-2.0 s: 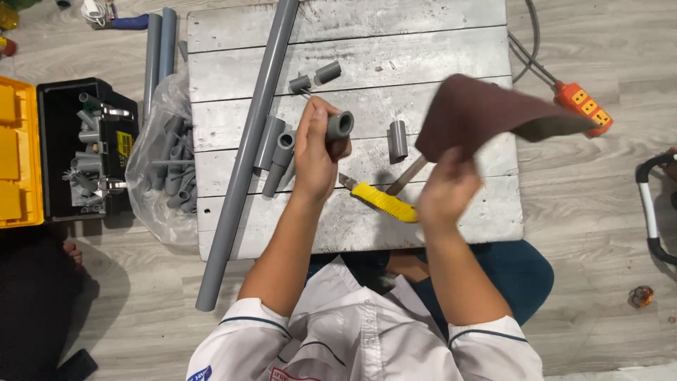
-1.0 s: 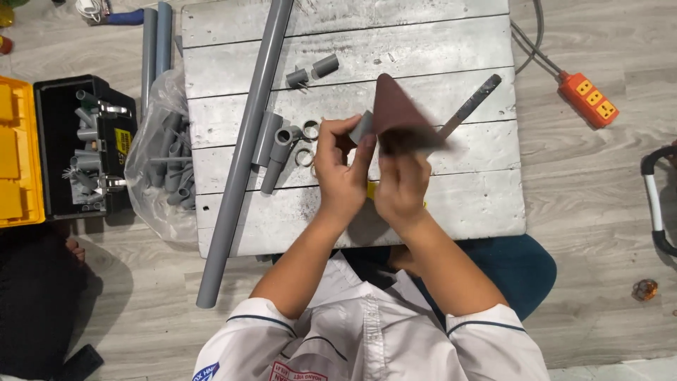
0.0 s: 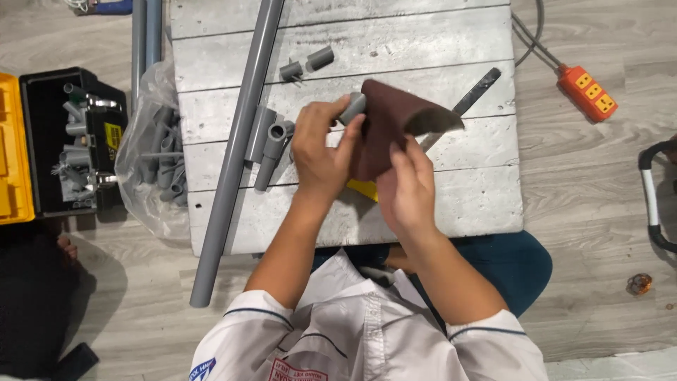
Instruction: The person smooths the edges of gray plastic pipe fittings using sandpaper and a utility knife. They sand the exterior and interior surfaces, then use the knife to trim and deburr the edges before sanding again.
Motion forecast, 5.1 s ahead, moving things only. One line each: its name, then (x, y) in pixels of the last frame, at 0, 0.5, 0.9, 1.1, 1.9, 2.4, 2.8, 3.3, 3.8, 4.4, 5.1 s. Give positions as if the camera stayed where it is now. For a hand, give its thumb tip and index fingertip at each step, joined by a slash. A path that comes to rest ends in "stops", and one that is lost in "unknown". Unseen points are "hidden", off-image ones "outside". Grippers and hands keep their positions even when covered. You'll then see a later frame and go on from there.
short gray pipe fitting: (352, 108) (363, 117) (373, 125) (374, 133) (382, 138) (370, 143) (363, 140) (358, 149) (338, 125) (254, 155) (260, 169)
reddish-brown sandpaper sheet: (395, 122) (384, 102) (383, 87) (391, 102) (418, 161) (433, 110) (401, 124) (459, 131) (382, 156) (312, 205) (312, 215)
left hand: (367, 119)/(354, 106) (347, 126)/(352, 133) (346, 117)/(351, 123) (362, 123)/(373, 122) (382, 147)/(371, 126) (376, 151)/(366, 139) (361, 146)/(358, 144) (344, 137)/(360, 134) (342, 131)/(335, 115) (252, 159)/(248, 142) (249, 170)/(254, 162)
right hand: (404, 149)/(398, 132) (364, 159)/(356, 147) (363, 161)/(357, 153) (397, 140)/(398, 122) (386, 157)/(384, 152) (452, 100)/(437, 101) (406, 134)/(395, 148) (469, 145)/(450, 135) (394, 182)/(382, 173) (433, 255)/(422, 258) (389, 229)/(390, 218)

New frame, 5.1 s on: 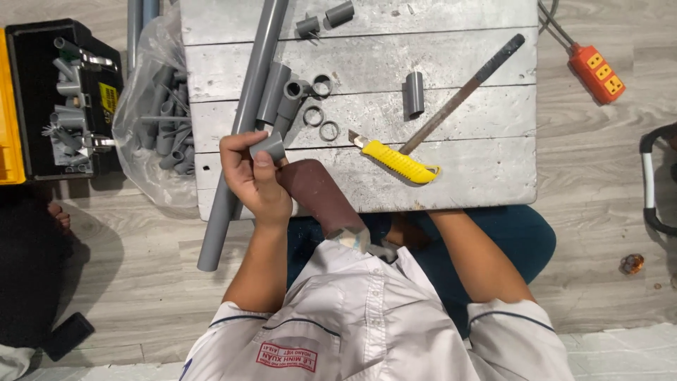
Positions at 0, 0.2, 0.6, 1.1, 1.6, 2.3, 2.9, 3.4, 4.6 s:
short gray pipe fitting: (268, 148) (267, 149) (281, 147) (293, 148) (307, 158) (305, 157) (330, 120) (356, 98) (344, 126)
reddish-brown sandpaper sheet: (323, 199) (319, 200) (324, 202) (334, 203) (341, 212) (337, 212) (367, 188) (378, 158) (444, 97)
yellow utility knife: (397, 161) (397, 161) (397, 161) (404, 153) (441, 43) (457, 63) stops
hacksaw blade with taped handle: (461, 95) (461, 95) (461, 95) (461, 95) (461, 95) (464, 132) (479, 76) (489, 80) (489, 80)
left hand: (256, 149)/(261, 140) (256, 148)/(261, 141) (273, 145)/(277, 140) (290, 149)/(290, 141) (306, 159)/(303, 146) (304, 157)/(305, 145) (330, 126)/(325, 110) (359, 107)/(346, 91) (330, 111)/(344, 119)
right hand: (394, 212)/(394, 200) (401, 218)/(401, 207) (404, 260)/(402, 254) (395, 169)/(400, 146) (442, 60)/(452, 29) (481, 141)/(486, 132) (476, 96)/(483, 88) (394, 194)/(381, 134) (444, 113)/(435, 115)

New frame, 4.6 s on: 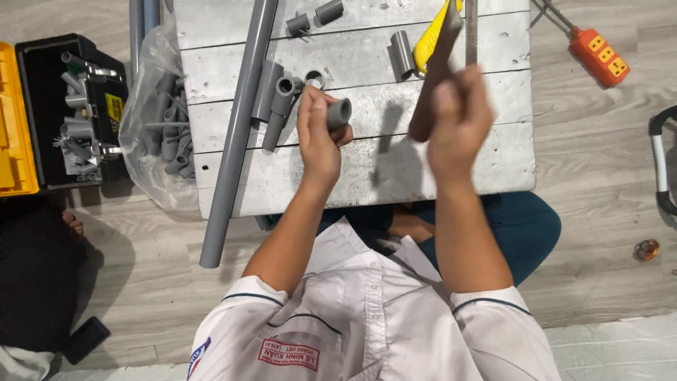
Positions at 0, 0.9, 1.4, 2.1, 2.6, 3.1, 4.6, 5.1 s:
short gray pipe fitting: (337, 113) (372, 120) (376, 119) (385, 103) (360, 104) (357, 105) (349, 127) (359, 126)
reddish-brown sandpaper sheet: (435, 76) (399, 71) (389, 102) (402, 59) (419, 84) (384, 92) (381, 126) (384, 126)
left hand: (322, 98)/(337, 106) (366, 115)/(365, 112) (366, 116)/(377, 108) (369, 85)/(369, 102) (345, 88)/(352, 99) (344, 95)/(353, 103) (338, 119)/(360, 121) (361, 125)/(362, 119)
right hand: (435, 92)/(428, 96) (418, 70)/(406, 81) (396, 112)/(391, 130) (396, 72)/(392, 85) (431, 97)/(421, 83) (356, 130)/(371, 104) (395, 109)/(395, 127) (393, 111)/(416, 130)

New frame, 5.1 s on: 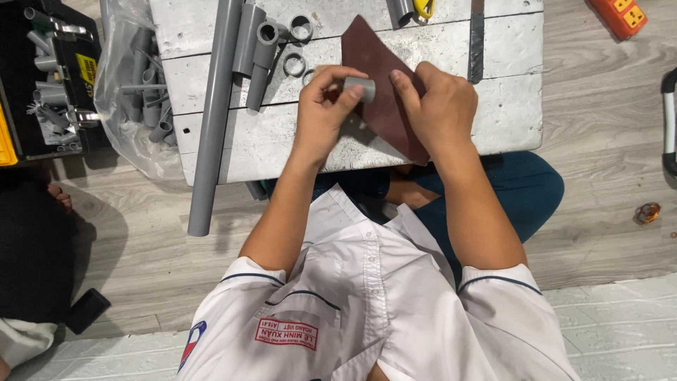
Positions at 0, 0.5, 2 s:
short gray pipe fitting: (359, 90) (363, 89) (395, 105)
left hand: (360, 89)/(361, 81) (379, 93)/(362, 79) (366, 95)/(362, 71)
right hand: (396, 73)/(421, 95) (376, 110)/(370, 77) (402, 119)/(394, 100)

